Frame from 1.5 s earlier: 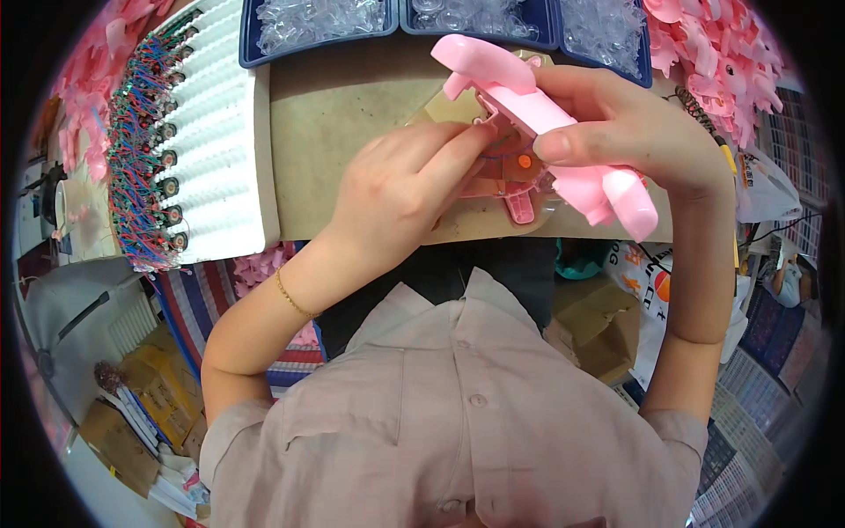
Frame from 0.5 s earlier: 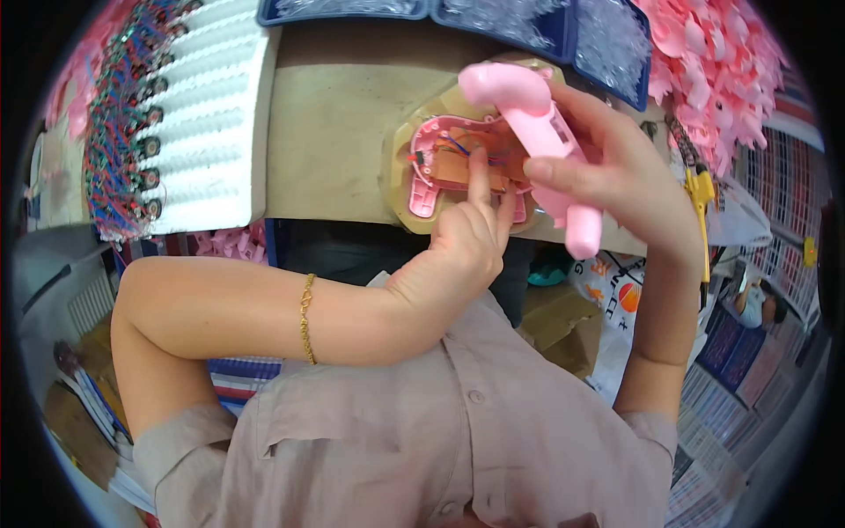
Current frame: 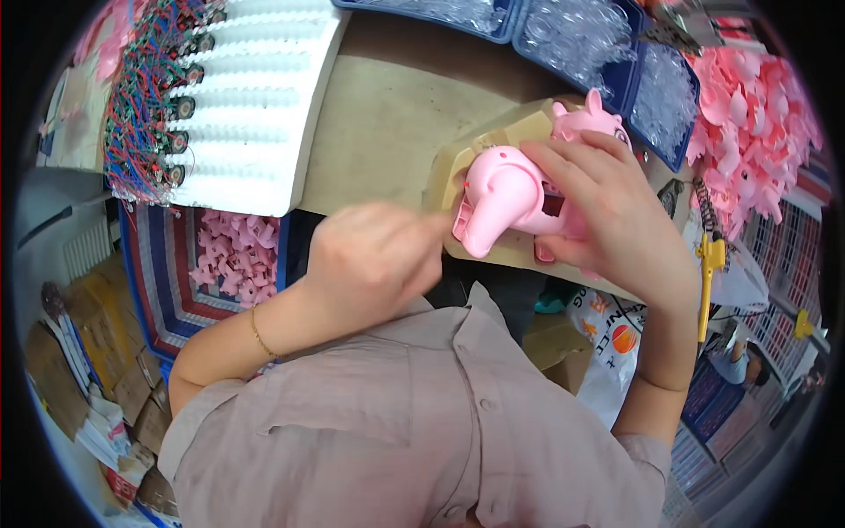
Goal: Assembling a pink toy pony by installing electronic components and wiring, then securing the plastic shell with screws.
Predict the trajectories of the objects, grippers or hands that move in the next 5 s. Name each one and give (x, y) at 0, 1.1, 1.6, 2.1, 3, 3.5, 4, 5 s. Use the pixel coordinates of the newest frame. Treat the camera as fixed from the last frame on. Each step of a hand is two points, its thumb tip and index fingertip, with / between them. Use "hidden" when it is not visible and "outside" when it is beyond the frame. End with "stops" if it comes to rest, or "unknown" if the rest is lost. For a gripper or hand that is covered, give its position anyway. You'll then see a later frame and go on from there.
pink pony shell half with legs: (535, 187) (581, 186) (581, 184) (585, 179) (602, 174) (596, 191) (597, 193) (585, 199)
left hand: (427, 248)/(449, 221) (521, 234)/(595, 181) (526, 230)/(571, 178) (543, 236)/(578, 184) (579, 219)/(593, 156) (574, 215)/(596, 150) (570, 192)/(603, 149) (551, 175)/(587, 140)
right hand: (553, 242)/(526, 152) (577, 261)/(562, 265) (624, 170)/(614, 162) (584, 77)/(579, 88) unknown

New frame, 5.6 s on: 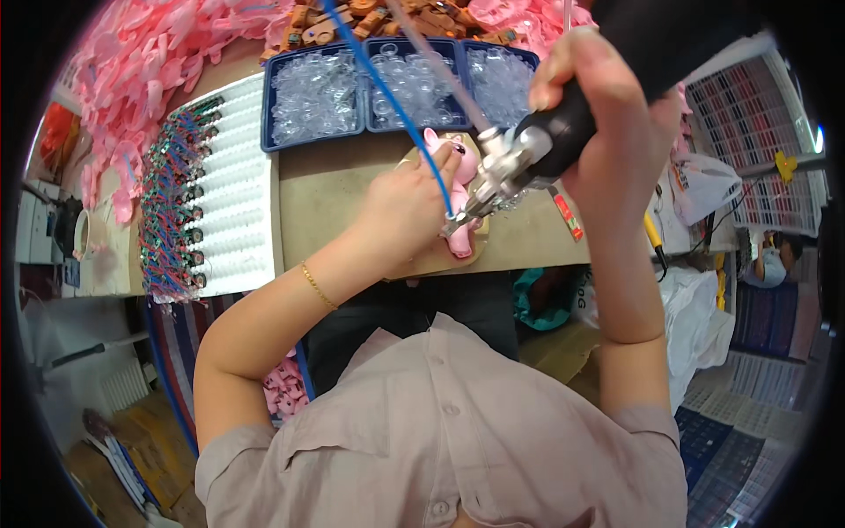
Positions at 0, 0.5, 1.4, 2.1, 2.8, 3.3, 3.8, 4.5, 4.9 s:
pink pony shell half with legs: (457, 195) (423, 203) (423, 203) (435, 212) (433, 209) (428, 193) (419, 203) (447, 197) (437, 193)
black hanging power screwdriver: (568, 125) (528, 59) (482, 59) (524, 65) (502, 59) outside stops
left hand: (436, 200)/(448, 161) (327, 99)/(329, 91) (359, 237)/(358, 219) (410, 303)/(400, 308) (400, 309)/(393, 310) (393, 217)/(381, 162) (403, 235)/(388, 174) (415, 251)/(433, 197) (412, 240)/(411, 180)
right hand: (614, 47)/(582, 61) outside outside outside outside (446, 144)/(444, 104) (432, 214)/(423, 202) (481, 172)/(479, 160) (509, 103)/(505, 92)

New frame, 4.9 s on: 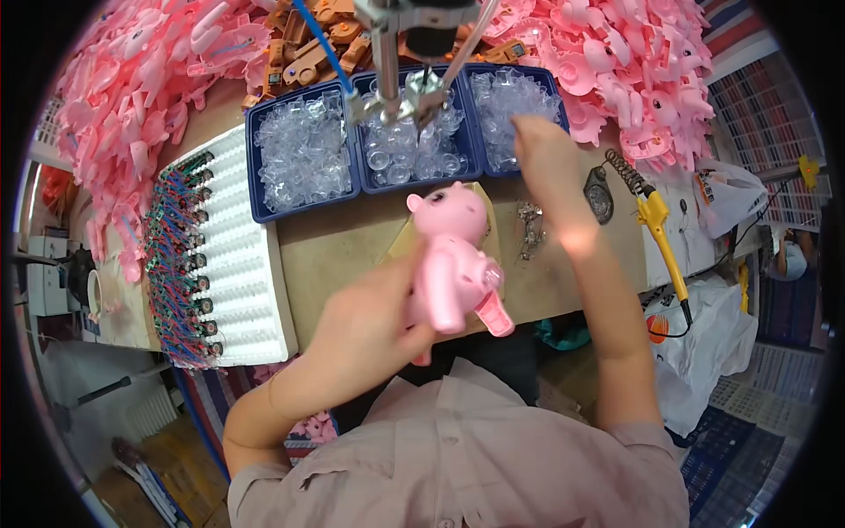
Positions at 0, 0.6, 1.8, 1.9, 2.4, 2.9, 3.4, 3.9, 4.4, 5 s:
pink pony shell half with legs: (446, 264) (378, 268) (415, 337) (411, 348) (372, 343) (286, 405) hidden hidden hidden hidden
left hand: (422, 321)/(417, 255) (380, 326)/(394, 266) (417, 377)/(403, 306) (412, 376)/(402, 310) (301, 348)/(406, 334) (259, 405)/(275, 389) (317, 385)/(315, 376) (279, 306)/(294, 286) (308, 27)/(287, 18) (189, 122)/(203, 113)
right hand: (521, 135)/(516, 121) (443, 299)/(448, 280) (521, 305)/(447, 261) (508, 297)/(441, 277) (446, 397)/(383, 225) (401, 363)/(377, 329) (483, 270)/(484, 262) (541, 5)/(545, 6) outside/(512, 2) (595, 56)/(613, 48)

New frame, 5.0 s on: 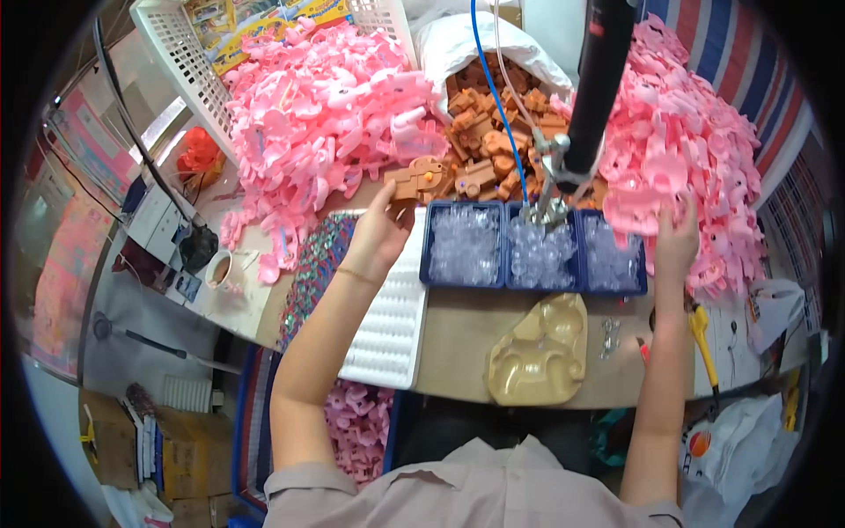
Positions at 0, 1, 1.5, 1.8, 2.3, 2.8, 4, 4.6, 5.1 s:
hollow pink pony shell half: (644, 201) (540, 348) stops
brown gearbox module: (417, 181) (527, 366) (534, 358) (540, 345) (551, 364) (534, 345) stops
colored wire harness with speaker: hidden hidden hidden hidden hidden hidden (349, 211) (515, 340) (519, 328)
left hand: (392, 185)/(399, 183) (503, 370)/(520, 361) (528, 344)/(526, 353) (534, 363)/(527, 353) (525, 397)/(540, 358) (434, 360)/(431, 360) (318, 205)/(323, 193) (485, 361)/(480, 342) (506, 360)/(499, 326)
right hand: (667, 205)/(681, 196) (525, 398)/(552, 326) (555, 383)/(558, 366) (553, 362)/(563, 344) (568, 376)/(567, 345) (611, 344)/(605, 328) (580, 369)/(574, 363) (528, 302)/(524, 293) (513, 346)/(512, 339)

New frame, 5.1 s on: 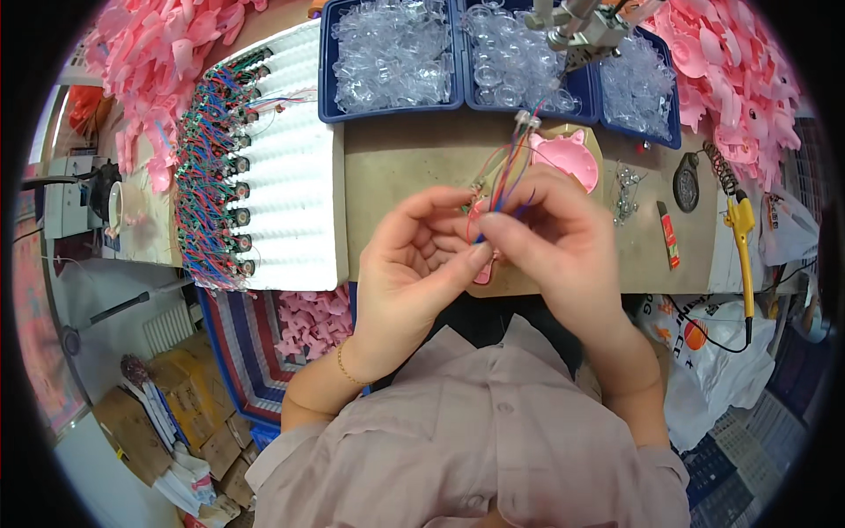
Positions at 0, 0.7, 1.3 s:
colored wire harness with speaker: (499, 191) (477, 207) (486, 203)
left hand: (479, 253)/(460, 188) (457, 217)/(436, 180) (470, 234)/(422, 178)

